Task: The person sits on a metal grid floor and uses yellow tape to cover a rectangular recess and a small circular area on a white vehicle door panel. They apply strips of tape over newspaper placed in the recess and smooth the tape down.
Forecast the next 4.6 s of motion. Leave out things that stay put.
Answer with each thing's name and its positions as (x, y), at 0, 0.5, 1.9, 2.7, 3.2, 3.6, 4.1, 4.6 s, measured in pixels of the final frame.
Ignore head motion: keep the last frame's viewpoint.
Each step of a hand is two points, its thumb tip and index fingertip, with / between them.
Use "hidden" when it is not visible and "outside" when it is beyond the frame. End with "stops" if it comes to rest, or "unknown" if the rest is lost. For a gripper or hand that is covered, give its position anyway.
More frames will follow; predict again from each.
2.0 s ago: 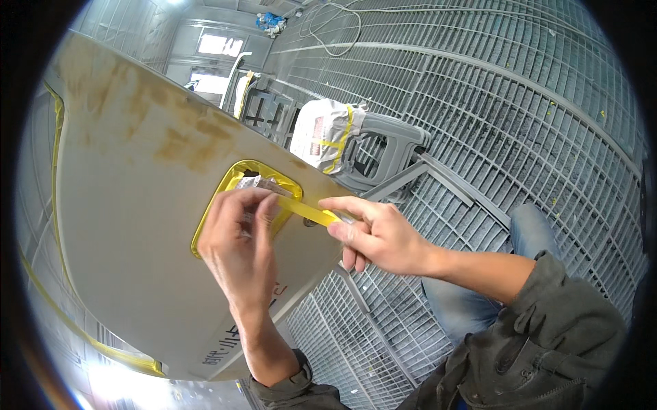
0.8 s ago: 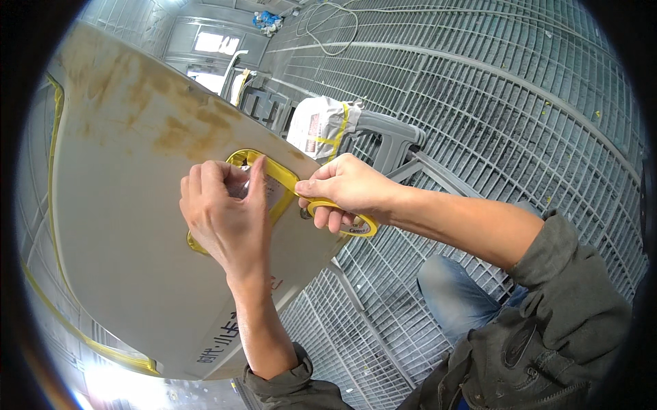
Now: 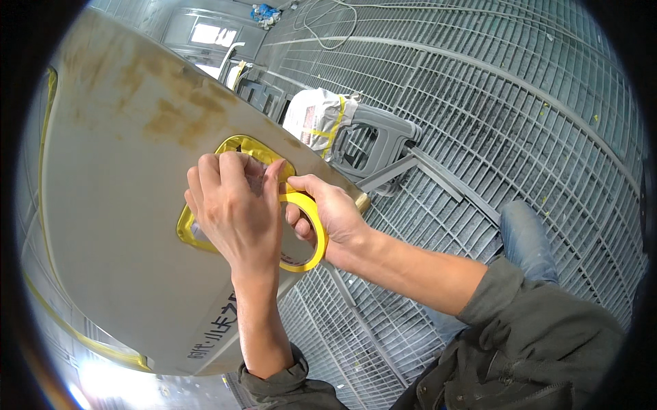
yellow masking tape roll: (298, 233) (329, 273) (349, 286) (347, 291) (348, 291) (349, 292) (346, 236) (352, 222)
left hand: (277, 165)/(249, 173) (280, 172)/(251, 171) (274, 164)/(240, 173) (259, 146)/(228, 169) (258, 142)/(226, 168) (239, 137)/(218, 164) (320, 241)/(309, 230) (318, 232)/(311, 227)
right hand: (294, 177)/(282, 193) (327, 230)/(317, 243) (337, 249)/(329, 266) (328, 268)/(320, 282) unknown

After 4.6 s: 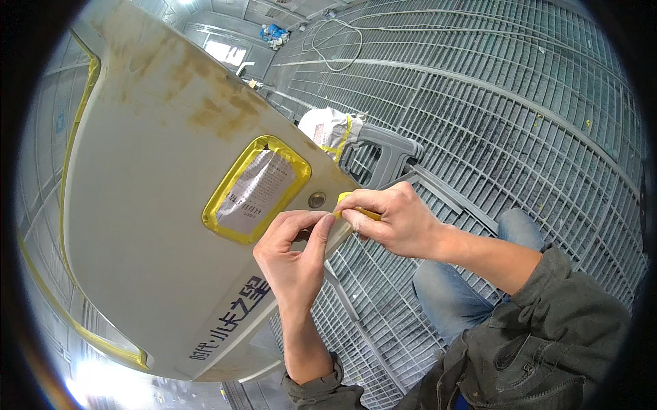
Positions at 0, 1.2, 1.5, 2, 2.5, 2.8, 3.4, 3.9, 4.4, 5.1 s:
yellow masking tape roll: (359, 212) (405, 212) (407, 213) (409, 218) (416, 217) (416, 220) (420, 218) (421, 220) (402, 233) (439, 243)
small yellow tape scrap: (337, 214) (262, 140) (264, 141) (267, 143) (265, 143) (265, 143) (265, 143) (265, 143) (265, 143) hidden
left hand: (330, 219)/(324, 214) (263, 148)/(249, 157) (256, 141)/(230, 160) (273, 148)/(246, 167) (249, 150)/(229, 166) (251, 147)/(237, 163) (250, 149)/(242, 157) (251, 188)/(232, 206) (322, 241)/(319, 242) (379, 264)/(375, 266)
right hand: (349, 216)/(339, 209) (397, 189)/(386, 195) (400, 189)/(389, 195) (403, 194)/(392, 200) (412, 191)/(402, 198) (412, 195)/(400, 202) (417, 193)/(406, 199) (419, 197)/(407, 202) (397, 236)/(379, 221) (426, 244)/(426, 242)

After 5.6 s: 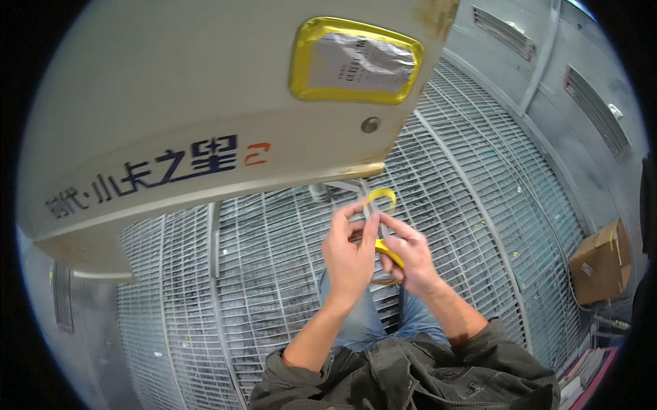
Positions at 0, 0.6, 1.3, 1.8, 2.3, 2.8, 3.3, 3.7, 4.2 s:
yellow masking tape roll: (384, 260) (371, 244) (369, 207) hidden hidden hidden hidden hidden hidden
long curled yellow tape strip: (382, 196) (385, 187) (397, 127) (401, 143) (400, 134) (395, 133) (393, 130) stops
left hand: (369, 216)/(360, 205) (373, 219)/(360, 198) (374, 188)/(368, 156) (372, 182)/(367, 151) (373, 172)/(368, 141) (375, 168)/(369, 130) (371, 165)/(371, 128) (372, 167)/(367, 131) (368, 165)/(363, 132)
right hand: (387, 236)/(374, 218) (377, 188)/(374, 187) (378, 130)/(388, 118) (384, 149)/(389, 134) (385, 134)/(391, 121) (384, 135)/(389, 121) (391, 128)/(389, 115) (395, 127)/(393, 113) (391, 122)/(399, 117)

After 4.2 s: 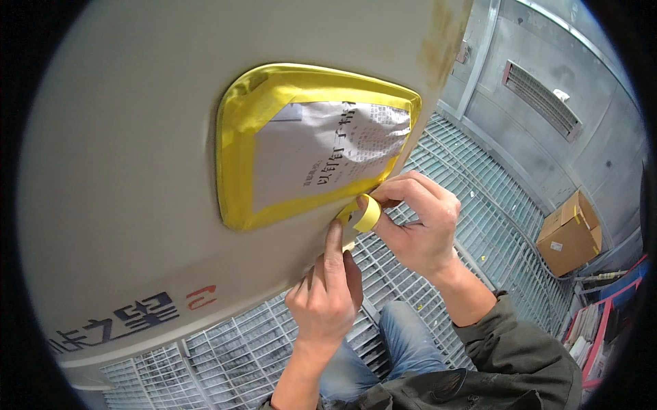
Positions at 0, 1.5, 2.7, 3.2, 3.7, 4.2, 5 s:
yellow masking tape roll: hidden (328, 289) (323, 284) (326, 282) (321, 289) (322, 352) (296, 373)
long curled yellow tape strip: (361, 211) (341, 221) (332, 229) (324, 237) (319, 236) (337, 216) (343, 210)
left hand: (338, 253)/(329, 220) (318, 261)/(311, 219) (300, 256)/(312, 211) (302, 256)/(313, 211) (299, 257)/(304, 214) (307, 326)/(306, 313) (280, 349)/(277, 340)
right hand: (364, 201)/(375, 195) (348, 217)/(339, 229) (347, 223)/(337, 237) (332, 230)/(320, 258) (334, 234)/(317, 269) (346, 239)/(366, 213) (339, 225)/(332, 221)

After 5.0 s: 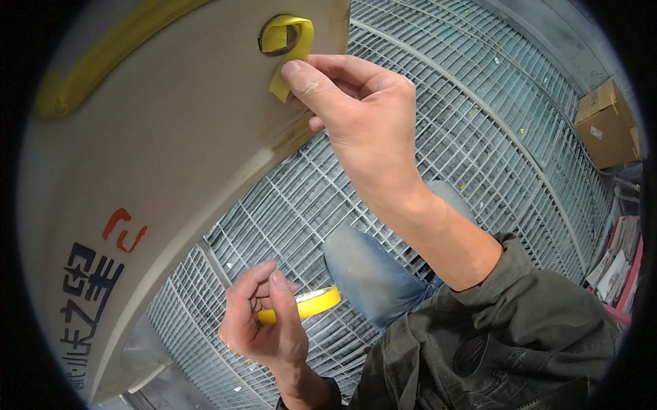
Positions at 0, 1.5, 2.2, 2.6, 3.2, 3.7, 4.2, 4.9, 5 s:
yellow masking tape roll: (300, 305) (438, 186) (372, 179) (346, 177) (330, 178) (312, 184) hidden hidden hidden
long curled yellow tape strip: (295, 47) (297, 43) (291, 38) (292, 35) (291, 27) (300, 28) (286, 41) stops
left hand: (274, 275)/(265, 264) (386, 102)/(326, 41) (397, 110)/(297, 49) (389, 108)/(304, 46) (379, 103)/(292, 42) (356, 108)/(287, 45) (336, 95)/(269, 31) (301, 124)/(283, 63) (316, 131)/(303, 79)
right hand: (290, 67)/(288, 72) (300, 42)/(284, 37) (307, 29)/(299, 18) (305, 25)/(298, 17) (311, 22)/(319, 9) (322, 21)/(348, 17) (396, 35)/(413, 51) (303, 55)/(309, 39) (304, 49)/(311, 39)

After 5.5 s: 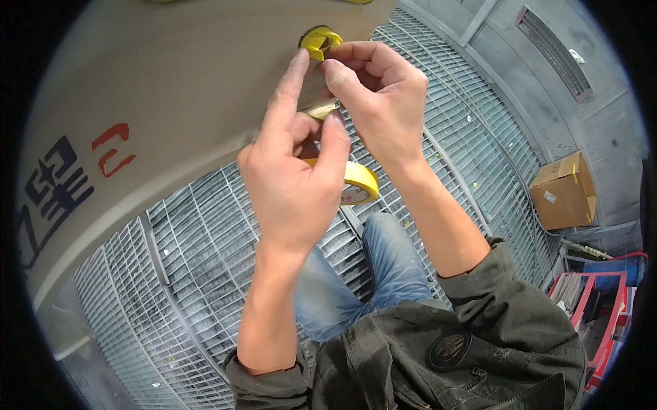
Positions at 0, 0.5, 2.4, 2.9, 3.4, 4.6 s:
yellow masking tape roll: (344, 181) (360, 176) (297, 214) (296, 228) (364, 174) (367, 170)
long curled yellow tape strip: (320, 43) (319, 43) (303, 45) (311, 44) stops
left hand: (325, 122)/(299, 57) (338, 120)/(298, 58) (292, 156)/(246, 91) (258, 145)/(213, 102) (331, 196)/(325, 161) (295, 114)/(288, 117)
right hand: (328, 63)/(328, 56) (329, 62)/(327, 58) (308, 41)/(310, 41) (331, 82)/(298, 129) (356, 227)/(350, 210) (369, 132)/(355, 134)

